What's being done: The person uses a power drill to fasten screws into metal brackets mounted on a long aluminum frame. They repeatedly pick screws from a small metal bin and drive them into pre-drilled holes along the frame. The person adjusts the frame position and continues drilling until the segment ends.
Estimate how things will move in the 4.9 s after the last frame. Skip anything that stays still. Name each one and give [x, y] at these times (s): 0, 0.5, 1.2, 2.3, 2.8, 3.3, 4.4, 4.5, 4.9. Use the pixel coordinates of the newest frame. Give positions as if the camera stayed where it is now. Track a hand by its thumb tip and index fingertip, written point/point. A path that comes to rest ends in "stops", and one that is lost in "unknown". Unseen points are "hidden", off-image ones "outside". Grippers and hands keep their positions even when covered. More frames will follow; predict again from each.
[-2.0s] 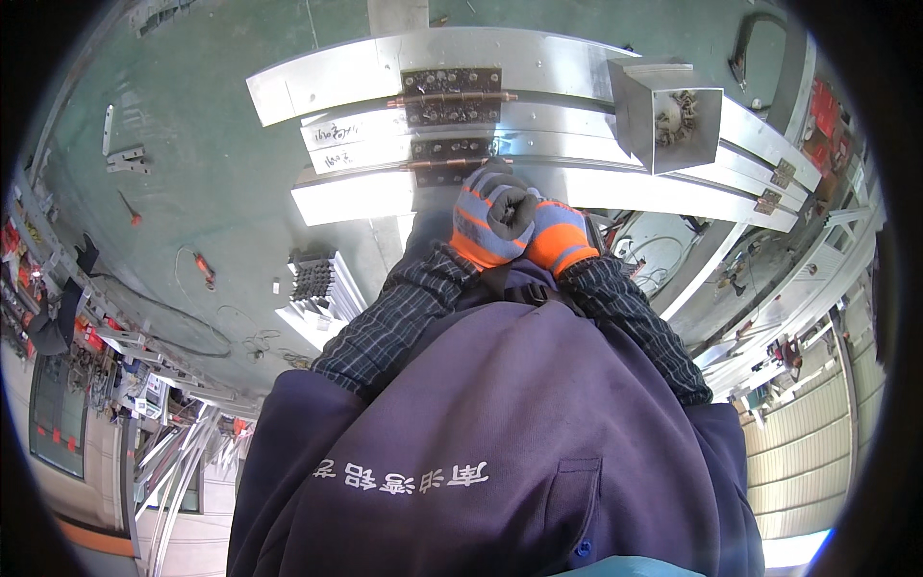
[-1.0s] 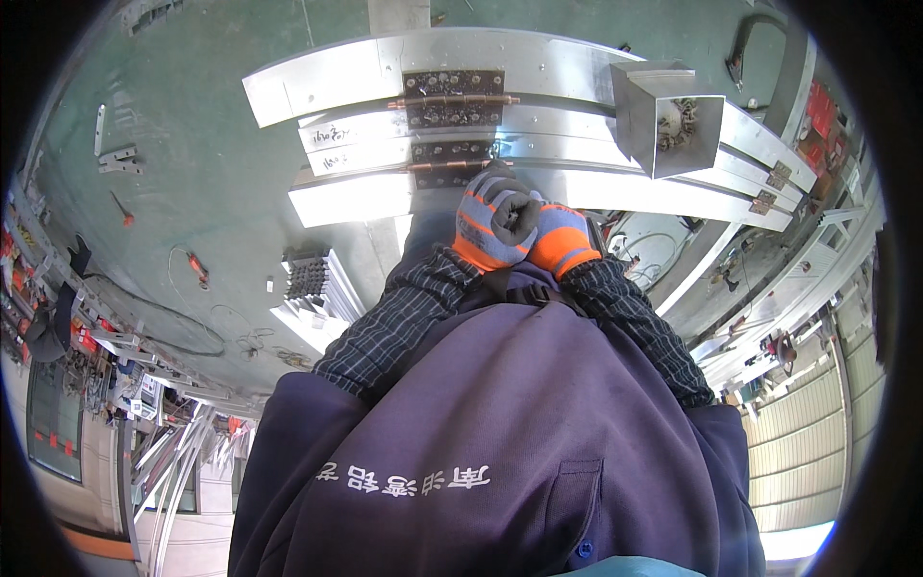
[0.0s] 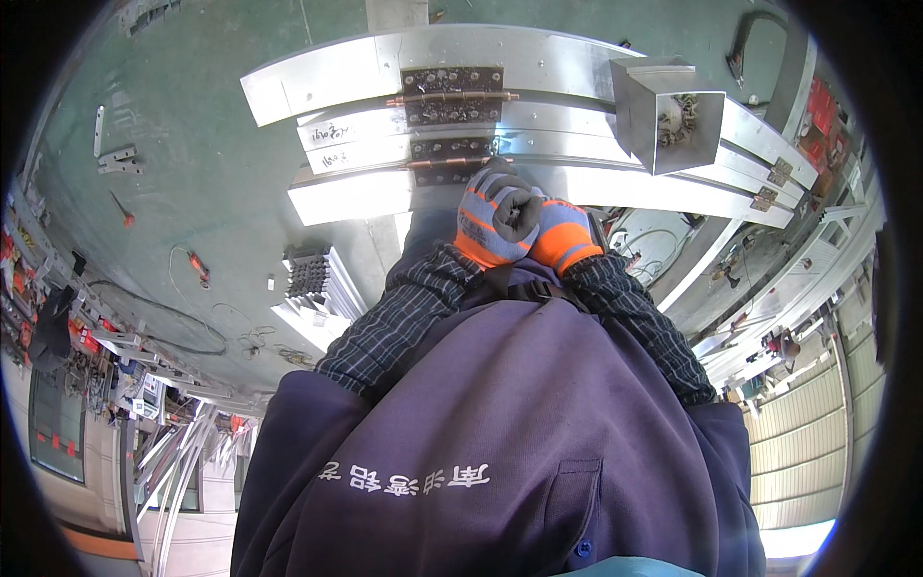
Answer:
dark cordless power drill: [512, 208] [512, 205] [522, 192] [537, 193] [580, 227] [591, 249] [605, 229] [603, 232] [571, 261]
left hand: [536, 202]/[528, 199] [537, 200]/[529, 196] [544, 189]/[531, 186] [427, 151]/[407, 120] [652, 150]/[655, 126] [663, 109]/[657, 97] [531, 189]/[524, 178] [527, 195]/[520, 183] [495, 191]/[514, 185]
right hand: [524, 230]/[531, 202] [525, 228]/[530, 200] [523, 215]/[531, 197] [538, 224]/[541, 196] [574, 240]/[577, 216] [584, 259]/[585, 228] [601, 256]/[603, 229] [601, 259]/[603, 231] [575, 292]/[574, 252]

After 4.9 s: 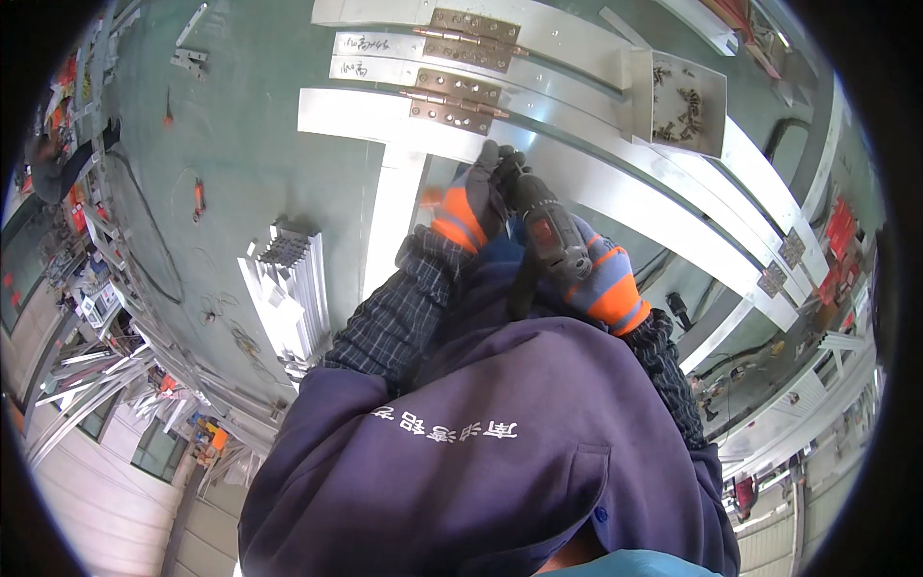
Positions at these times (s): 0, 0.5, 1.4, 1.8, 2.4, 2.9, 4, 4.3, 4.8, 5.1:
dark cordless power drill: [547, 224] [535, 229] [484, 181] [479, 179] [475, 178] [449, 160] [454, 172] [459, 176] [466, 181] [467, 180]
small metal screw: [506, 160] [501, 169] hidden hidden [483, 145] hidden hidden hidden hidden hidden
left hand: [484, 145]/[507, 152] [483, 146]/[508, 156] [473, 144]/[492, 145] [479, 157]/[489, 158] [471, 144]/[483, 154] [468, 149]/[463, 146] [471, 163]/[467, 158] [476, 167]/[471, 160] [486, 167]/[476, 164] [487, 166]/[478, 162]
right hand: [544, 267]/[553, 214] [536, 273]/[541, 219] [493, 215]/[503, 184] [485, 211]/[501, 183] [479, 212]/[497, 183] [460, 192]/[481, 188] [467, 207]/[486, 192] [469, 217]/[489, 196] [478, 219]/[492, 213] [480, 220]/[493, 212]

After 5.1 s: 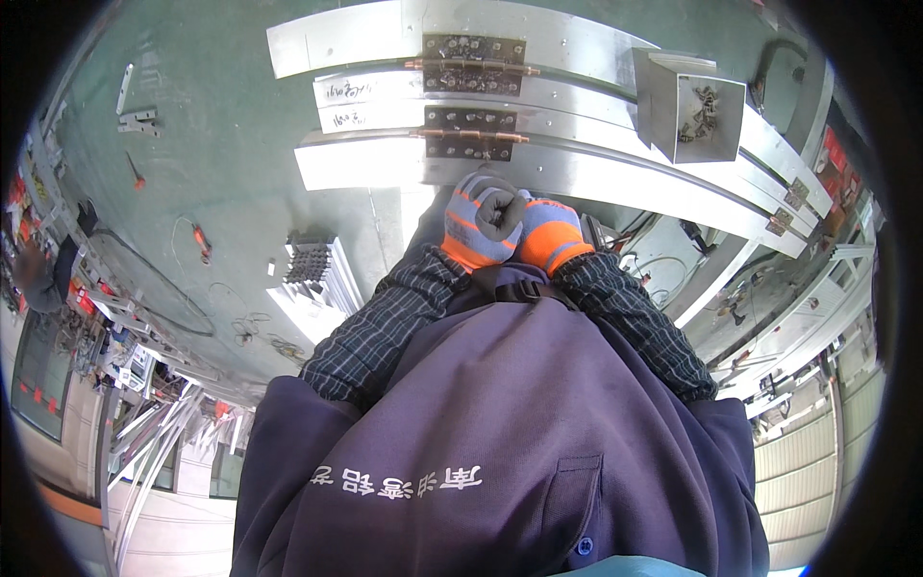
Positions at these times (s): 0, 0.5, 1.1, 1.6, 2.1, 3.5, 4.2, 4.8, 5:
dark cordless power drill: [498, 209] [498, 210] [499, 210] [501, 209] [504, 209] [506, 180] [511, 242] [540, 225] [550, 224]
left hand: [519, 203]/[511, 203] [523, 202]/[512, 205] [524, 203]/[512, 207] [524, 202]/[514, 202] [523, 205]/[517, 199] [524, 193]/[522, 168] [671, 98]/[668, 85] [675, 86]/[680, 60] [668, 88]/[655, 70]
right hand: [515, 239]/[524, 224] [517, 238]/[525, 221] [514, 239]/[521, 213] [517, 239]/[526, 205] [519, 238]/[526, 207] [503, 215]/[516, 199] [522, 269]/[533, 226] [552, 259]/[558, 223] [563, 260]/[566, 225]

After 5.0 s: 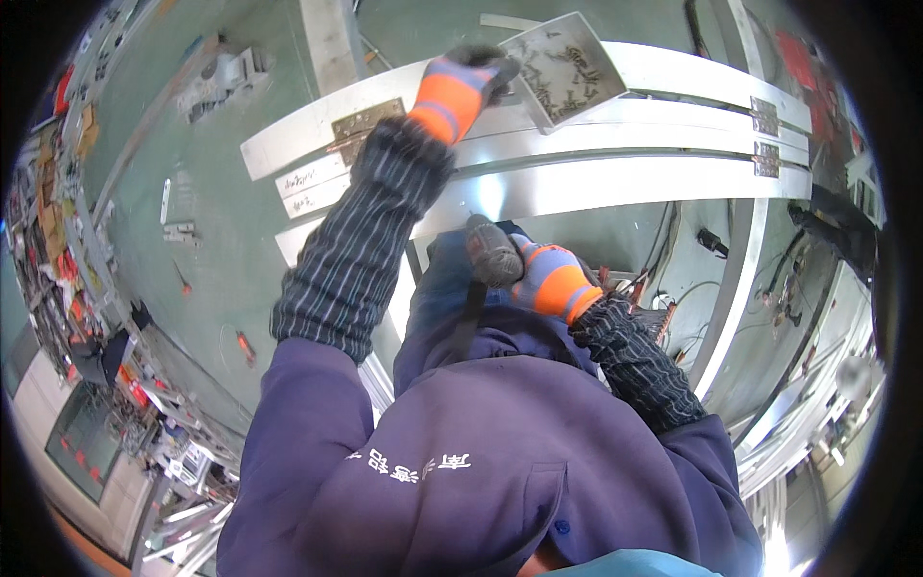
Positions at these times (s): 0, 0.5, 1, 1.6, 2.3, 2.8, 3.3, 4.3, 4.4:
dark cordless power drill: [492, 251] [482, 260] [464, 275] [476, 275] [460, 276] [452, 274] [450, 278] [433, 242] [433, 242]
small metal screw: hidden hidden hidden hidden [429, 225] [433, 223] [433, 231] [422, 202] [421, 203]
left hand: [514, 65]/[508, 60] [426, 242]/[439, 243] [448, 238]/[430, 221] [459, 241]/[447, 223] [417, 229]/[417, 213] [420, 226]/[428, 218] [420, 230]/[428, 222] [434, 226]/[438, 210] [434, 224]/[438, 210]
right hand: [516, 282]/[513, 249] [493, 287]/[488, 255] [466, 308]/[464, 261] [482, 308]/[479, 264] [468, 304]/[464, 262] [459, 308]/[457, 258] [461, 311]/[456, 266] [447, 267]/[453, 238] [446, 267]/[452, 238]

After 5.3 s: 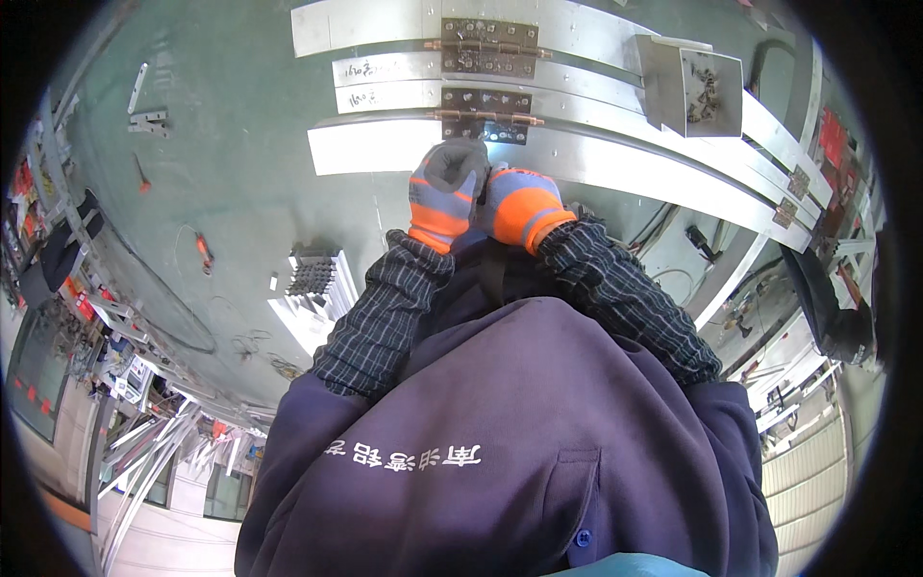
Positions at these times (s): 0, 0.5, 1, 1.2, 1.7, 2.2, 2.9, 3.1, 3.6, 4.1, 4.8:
dark cordless power drill: [467, 167] [475, 164] [482, 148] [488, 137] [493, 177] [494, 188] stops
left hand: [476, 161]/[474, 155] [490, 162]/[483, 151] [501, 145]/[495, 133] [509, 138]/[501, 130] [513, 167]/[508, 161] [511, 175]/[507, 169] stops
right hand: [480, 199]/[499, 187] [492, 198]/[507, 189] [499, 188]/[511, 186] [503, 182]/[515, 181] [516, 205]/[524, 191] [513, 216]/[524, 192] [514, 219]/[526, 196] [516, 220]/[528, 195] [509, 229]/[527, 194] [516, 226]/[527, 197] [522, 221]/[531, 191]

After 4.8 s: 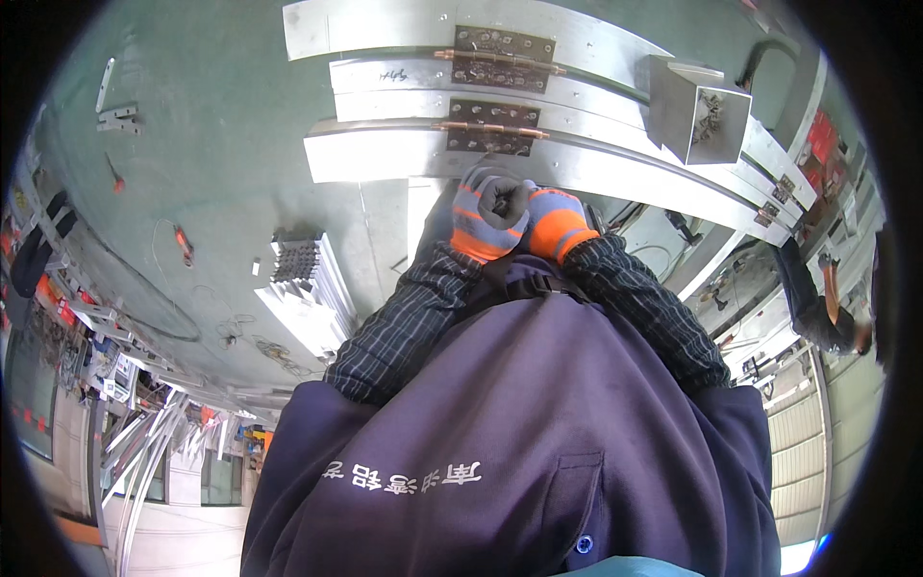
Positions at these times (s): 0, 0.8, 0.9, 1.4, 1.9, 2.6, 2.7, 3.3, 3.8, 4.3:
dark cordless power drill: [502, 201] [503, 179] [500, 189] [539, 222] [535, 223] [549, 227] [569, 233] [598, 230] [613, 232] [570, 235]
small metal screw: hidden hidden hidden hidden hidden hidden hidden hidden [552, 165] [523, 159]
left hand: [519, 191]/[516, 186] [487, 171]/[477, 147] [465, 170]/[448, 143] [473, 173]/[457, 139] [471, 169]/[461, 129] [664, 137]/[667, 108] [684, 101]/[681, 88] [679, 103]/[670, 87] [527, 141]/[532, 137] [508, 150]/[523, 150]
right hand: [521, 228]/[529, 197] [513, 213]/[526, 179] [513, 223]/[525, 178] [543, 254]/[552, 216] [541, 259]/[549, 222] [558, 261]/[566, 230] [576, 269]/[585, 236] [603, 265]/[614, 226] [611, 264]/[615, 222] [573, 267]/[568, 224]

